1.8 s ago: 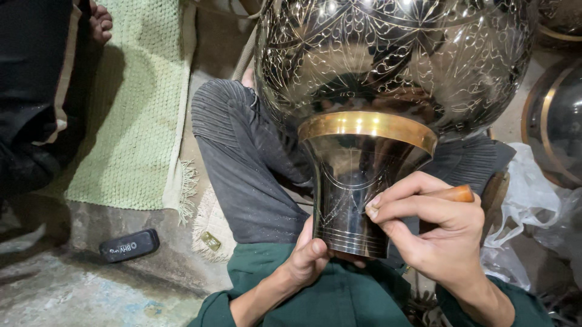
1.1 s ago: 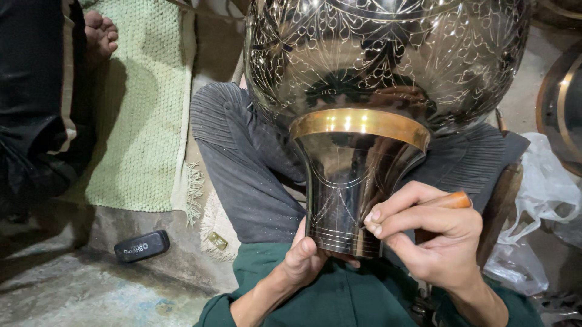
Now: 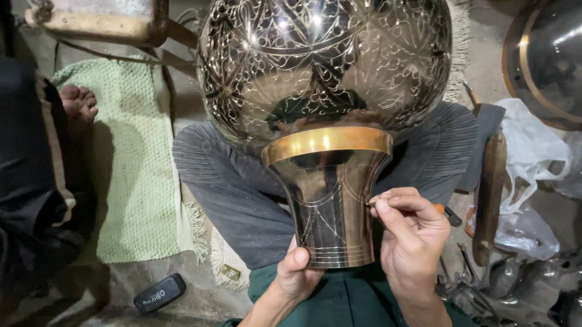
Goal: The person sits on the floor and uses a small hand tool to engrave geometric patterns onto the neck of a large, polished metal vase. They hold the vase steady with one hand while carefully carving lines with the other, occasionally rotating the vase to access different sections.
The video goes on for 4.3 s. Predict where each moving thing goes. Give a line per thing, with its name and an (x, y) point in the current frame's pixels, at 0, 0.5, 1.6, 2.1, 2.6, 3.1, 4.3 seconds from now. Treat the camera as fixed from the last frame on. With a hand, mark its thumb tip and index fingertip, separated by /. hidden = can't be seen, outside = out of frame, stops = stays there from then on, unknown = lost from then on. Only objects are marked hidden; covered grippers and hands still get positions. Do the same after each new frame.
engraving tool with orange wooden handle: (407, 205) (408, 208) (406, 218) (405, 226) (407, 234) (409, 247) (377, 190)
left hand: (304, 252)/(327, 214) (306, 252)/(329, 214) (306, 253)/(332, 212) (309, 252)/(332, 211) (309, 251)/(334, 212) (310, 252)/(335, 211) (311, 256)/(342, 217)
right hand: (383, 206)/(391, 203) (383, 206)/(391, 205) (381, 215)/(391, 218) (379, 223)/(389, 227) (378, 229)/(386, 237) (373, 237)/(381, 247) (341, 205)/(333, 203)

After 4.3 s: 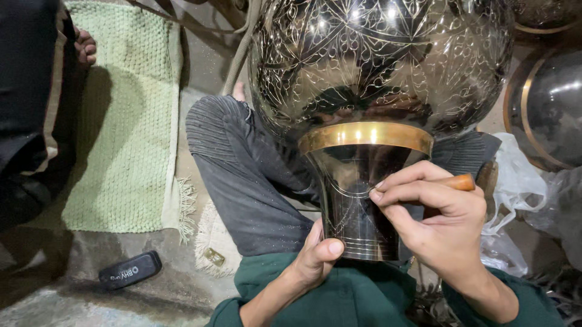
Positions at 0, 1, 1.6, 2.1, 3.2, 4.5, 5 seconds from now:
engraving tool with orange wooden handle: (429, 186) (430, 195) (434, 199) (440, 205) (447, 209) (432, 217) (432, 226)
left hand: (339, 244)/(363, 211) (339, 242)/(364, 215) (337, 239)/(357, 210) (337, 238)/(357, 210) (334, 237)/(355, 203) (328, 235)/(345, 201) (331, 237)/(348, 201)
right hand: (384, 196)/(381, 193) (386, 208)/(384, 210) (388, 210)/(390, 218) (396, 219)/(400, 226) (417, 203)/(430, 208) (402, 207)/(412, 216) (401, 216)/(411, 226)

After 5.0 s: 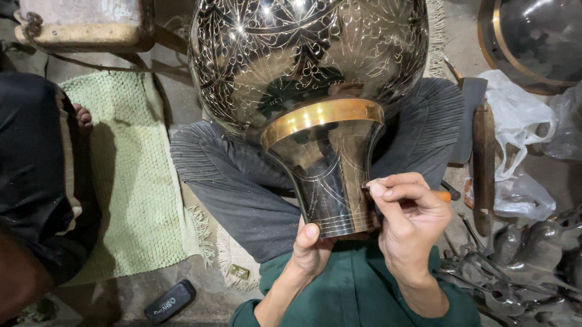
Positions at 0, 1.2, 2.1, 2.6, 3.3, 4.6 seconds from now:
large engraved metal vase with gold band: (314, 78) (312, 82) (311, 84) (310, 83) (314, 73) (325, 67)
engraving tool with orange wooden handle: (406, 192) (410, 201) (412, 213) (412, 217) (414, 204) outside
left hand: (314, 227)/(333, 190) (318, 230)/(332, 192) (318, 233)/(339, 194) (318, 231)/(342, 194) (316, 229)/(335, 189) (225, 106)/(222, 92)
right hand: (377, 190)/(386, 197) (377, 196)/(383, 206) (377, 205)/(384, 217) (378, 206)/(384, 218) (384, 205)/(391, 213) outside

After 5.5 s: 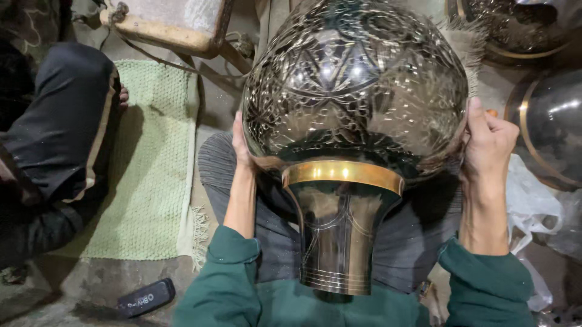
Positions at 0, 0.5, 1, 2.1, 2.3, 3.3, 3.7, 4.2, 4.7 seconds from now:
large engraved metal vase with gold band: (352, 123) (353, 113) (341, 122) (344, 127) (344, 128) (344, 133) stops
engraving tool with orange wooden handle: (490, 115) (509, 182) (375, 206) (372, 216) (371, 217) (378, 222) (379, 223) (389, 228) (402, 240)
left hand: (237, 112)/(254, 98) (255, 186)/(251, 170) (322, 281)/(335, 222) (323, 285)/(333, 223) (325, 286)/(334, 224) (322, 284)/(335, 225) (324, 284)/(336, 224) (322, 282)/(337, 224) (322, 280)/(339, 235)
right hand: (477, 104)/(462, 136) (468, 176)/(486, 149) (340, 219)/(333, 201) (340, 225)/(332, 217) (341, 226)/(332, 220) (350, 239)/(339, 234) (348, 236)/(339, 232) (362, 250)/(352, 247) (370, 258)/(367, 262)

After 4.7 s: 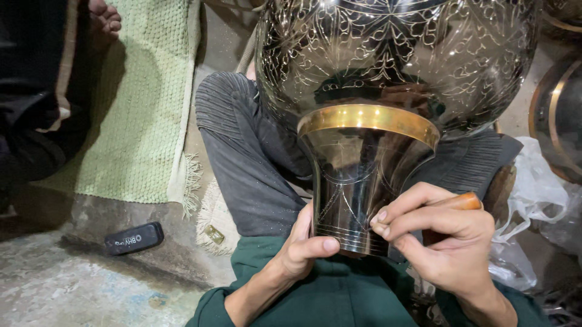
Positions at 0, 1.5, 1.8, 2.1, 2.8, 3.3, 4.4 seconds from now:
engraving tool with orange wooden handle: (432, 210) (430, 207) (430, 211) (429, 217) (428, 239) (428, 250) (410, 174)
right hand: (389, 226)/(388, 229) (406, 201)/(416, 202) (404, 203)/(414, 206) (402, 210)/(411, 216) (390, 225)/(396, 235) (378, 234)/(386, 244) (368, 184)/(363, 176)

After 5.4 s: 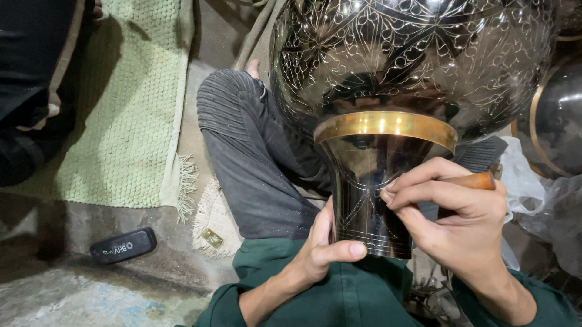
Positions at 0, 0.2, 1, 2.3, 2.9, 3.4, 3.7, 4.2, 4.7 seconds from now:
engraving tool with orange wooden handle: (444, 185) (445, 187) (449, 192) (458, 206) (453, 206) (454, 209) (453, 211) (451, 216) (450, 230)
left hand: (357, 248)/(366, 191) (358, 247)/(366, 193) (357, 246)/(366, 193) (354, 243)/(364, 198) (350, 243)/(352, 195) (348, 242)/(354, 199) (349, 241)/(352, 198) (352, 243)/(356, 197) (355, 243)/(359, 197)
right hand: (399, 201)/(392, 195) (401, 204)/(397, 201) (403, 206)/(400, 207) (408, 219)/(418, 227) (427, 200)/(435, 209) (426, 199)/(432, 209) (427, 202)/(438, 207) (423, 206)/(431, 218) (418, 216)/(424, 230)

